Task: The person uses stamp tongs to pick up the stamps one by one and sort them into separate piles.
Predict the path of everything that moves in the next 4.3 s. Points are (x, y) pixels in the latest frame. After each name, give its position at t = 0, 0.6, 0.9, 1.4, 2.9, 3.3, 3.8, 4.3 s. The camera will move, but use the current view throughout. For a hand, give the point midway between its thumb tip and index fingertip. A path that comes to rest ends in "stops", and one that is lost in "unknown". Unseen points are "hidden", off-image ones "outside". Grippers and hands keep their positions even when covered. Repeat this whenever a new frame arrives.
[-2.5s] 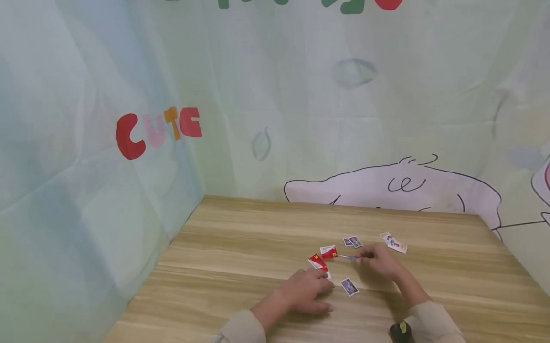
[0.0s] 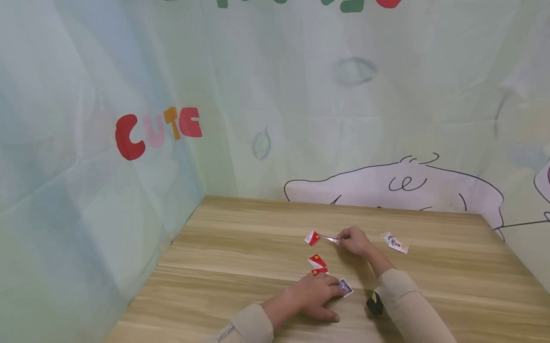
metal stamp tongs: (333, 240) (335, 242) (339, 245) (344, 253) (369, 287) stops
right hand: (327, 240) (331, 243) (333, 248) (339, 256) (363, 287) stops

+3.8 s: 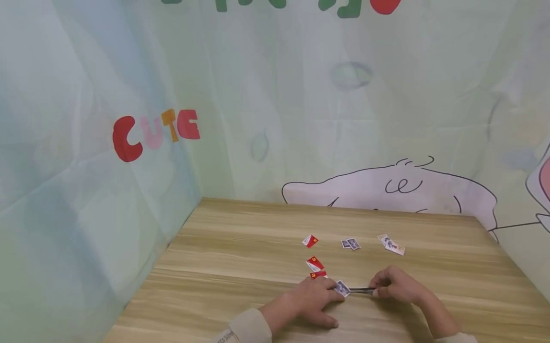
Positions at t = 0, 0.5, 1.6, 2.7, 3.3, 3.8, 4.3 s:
metal stamp tongs: (366, 290) (366, 290) (365, 291) (369, 287) (373, 278) (372, 272) (374, 268)
dark blue stamp: (342, 289) (342, 289) (342, 289) (346, 282) (348, 271) (348, 263) (351, 258)
left hand: (331, 309) (331, 309) (329, 307) (320, 297) (310, 290) (304, 286) (303, 280)
right hand: (359, 290) (360, 290) (360, 290) (364, 287) (366, 278) (365, 272) (367, 269)

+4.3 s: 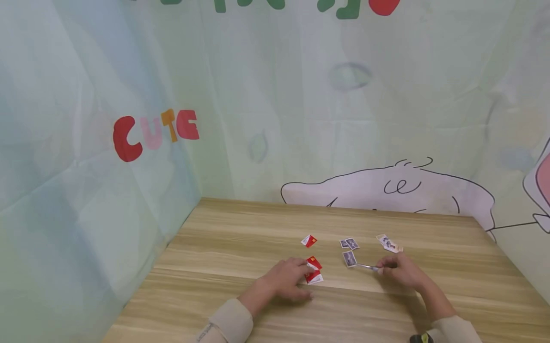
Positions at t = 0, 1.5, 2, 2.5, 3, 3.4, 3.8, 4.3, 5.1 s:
metal stamp tongs: (373, 268) (376, 258) (372, 256) (372, 256) (376, 255) (378, 257) (377, 257) (367, 257) (352, 261)
dark blue stamp: (350, 258) (355, 246) stops
right hand: (365, 269) (370, 259) (365, 256) (365, 257) (370, 257) (373, 258) (370, 259) (361, 259) (346, 262)

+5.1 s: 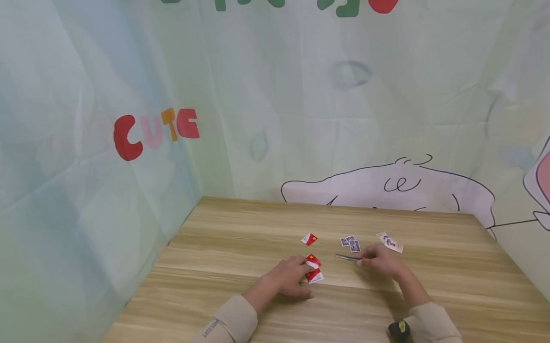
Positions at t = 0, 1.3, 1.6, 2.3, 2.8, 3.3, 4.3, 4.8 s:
metal stamp tongs: (352, 259) (334, 263) (334, 264) (339, 261) (342, 261) (343, 262) (341, 255) (337, 251)
red and white stamp: (314, 261) (314, 261) (313, 262) (316, 257) (318, 256) (320, 257) (318, 250) (316, 244)
left hand: (303, 279) (303, 280) (303, 279) (300, 280) (302, 283) (304, 290) stops
right hand: (346, 260) (328, 263) (328, 263) (333, 260) (336, 261) (337, 262) (335, 255) (332, 252)

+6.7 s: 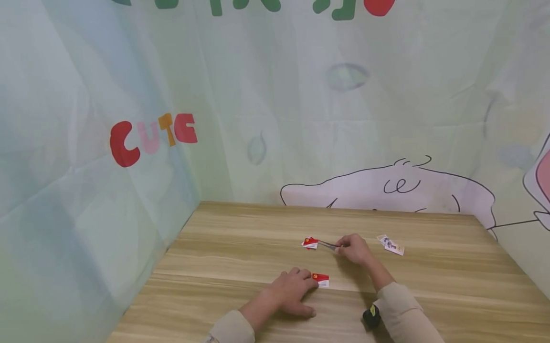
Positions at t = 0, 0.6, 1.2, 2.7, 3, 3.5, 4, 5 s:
metal stamp tongs: (332, 246) (333, 246) (337, 254) (347, 274) (347, 279) stops
right hand: (326, 247) (329, 249) (332, 257) (343, 276) stops

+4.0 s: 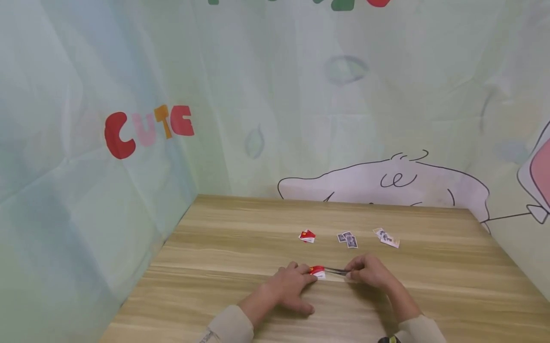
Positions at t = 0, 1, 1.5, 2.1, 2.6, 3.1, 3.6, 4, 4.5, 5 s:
metal stamp tongs: (340, 272) (343, 272) (343, 270) (343, 259) (337, 255) (333, 251) (328, 247) (329, 243) (330, 248) hidden
red and white stamp: (318, 272) (318, 268) (319, 266) (320, 253) (314, 247) (310, 244) (307, 240) stops
left hand: (305, 291) (303, 286) (300, 284) (292, 271) (290, 264) (288, 258) stops
right hand: (335, 272) (336, 272) (338, 271) (338, 260) (332, 255) (326, 251) (322, 249) (324, 246) (325, 251) unknown

